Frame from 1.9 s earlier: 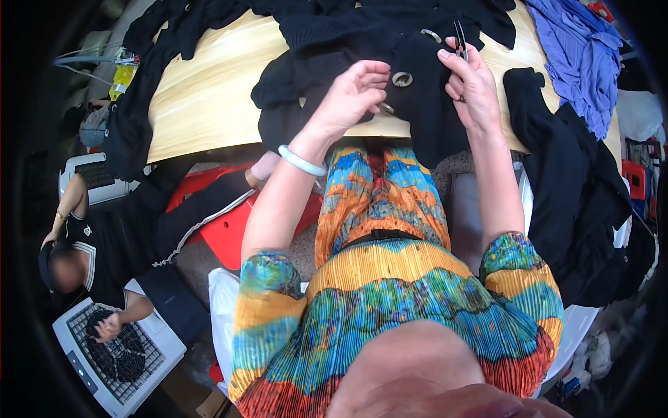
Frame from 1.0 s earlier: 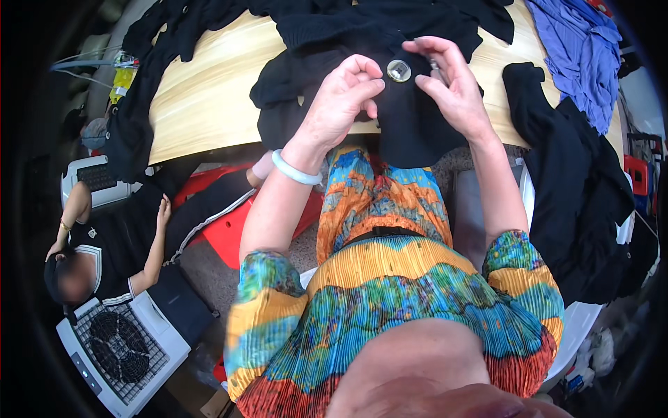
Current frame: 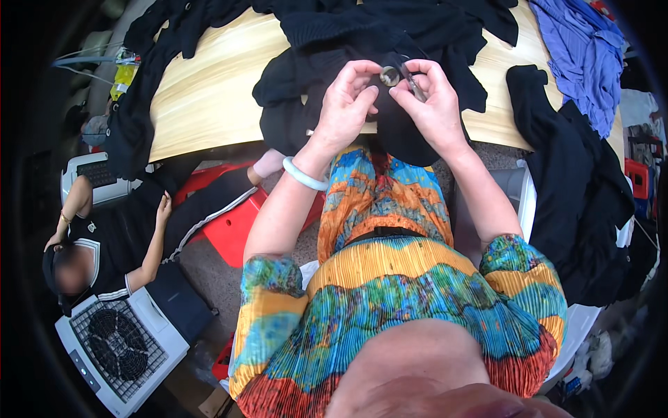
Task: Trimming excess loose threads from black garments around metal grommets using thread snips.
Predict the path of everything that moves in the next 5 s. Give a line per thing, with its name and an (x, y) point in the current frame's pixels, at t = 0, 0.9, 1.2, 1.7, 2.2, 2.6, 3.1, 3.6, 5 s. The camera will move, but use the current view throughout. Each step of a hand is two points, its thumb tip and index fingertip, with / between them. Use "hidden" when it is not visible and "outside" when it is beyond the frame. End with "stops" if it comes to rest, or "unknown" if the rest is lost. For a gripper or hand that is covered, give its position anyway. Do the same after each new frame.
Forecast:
metal thread snips: (412, 83) (400, 92) (398, 94) (412, 86) (411, 69) (409, 73) (416, 70) (412, 76) (415, 101)
left hand: (379, 87)/(381, 72) (364, 74)/(372, 75) (367, 75)/(374, 75) (359, 64)/(370, 64) (388, 90)/(380, 74) (388, 85)/(385, 78) (379, 78)/(382, 80) (387, 90)/(387, 89) (374, 71)/(379, 75)
right hand: (395, 90)/(408, 68) (399, 99)/(407, 85) (393, 102)/(401, 89) (396, 93)/(402, 65) (403, 80)/(406, 63) (405, 86)/(404, 66) (411, 85)/(408, 69) (406, 91)/(406, 71) (423, 102)/(406, 104)

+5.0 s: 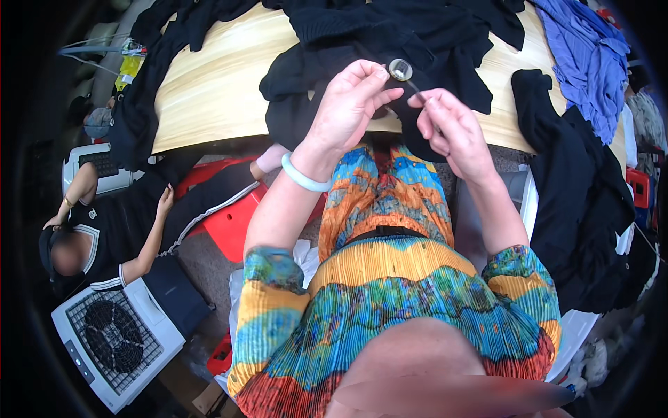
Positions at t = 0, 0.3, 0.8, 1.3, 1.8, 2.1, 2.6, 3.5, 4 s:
metal thread snips: (423, 99) (415, 97) (419, 89) (465, 51) (458, 60) (465, 64) (439, 91) (440, 86) (423, 77)
left hand: (383, 68)/(387, 72) (389, 73)/(393, 77) (390, 80)/(390, 85) (347, 53)/(358, 53) (405, 97)/(408, 76) (389, 93)/(390, 75) (387, 91)/(389, 81) (382, 85)/(386, 76) (384, 89)/(390, 81)
right hand: (430, 100)/(414, 102) (424, 96)/(408, 102) (423, 87)/(410, 95) (453, 63)/(456, 60) (451, 60)/(453, 62) (449, 75)/(455, 52) (412, 100)/(433, 70) (426, 93)/(432, 58) (410, 85)/(410, 55)

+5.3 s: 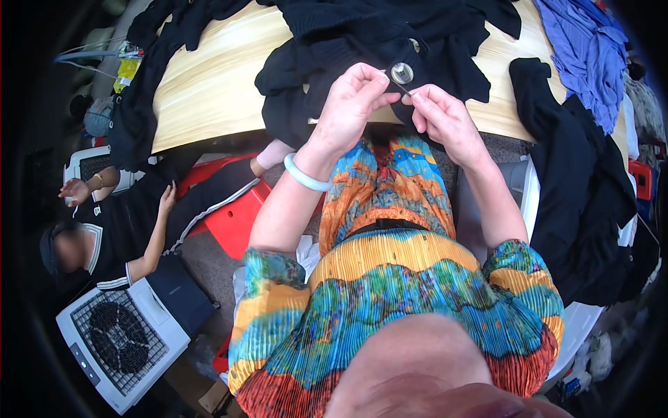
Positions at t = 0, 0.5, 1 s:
metal thread snips: (404, 91) (401, 88) (468, 57)
left hand: (384, 75)/(386, 77) (385, 84)/(389, 84) (409, 123)/(409, 125)
right hand: (416, 96)/(409, 106) (412, 91)/(402, 99) (455, 59)/(454, 52)

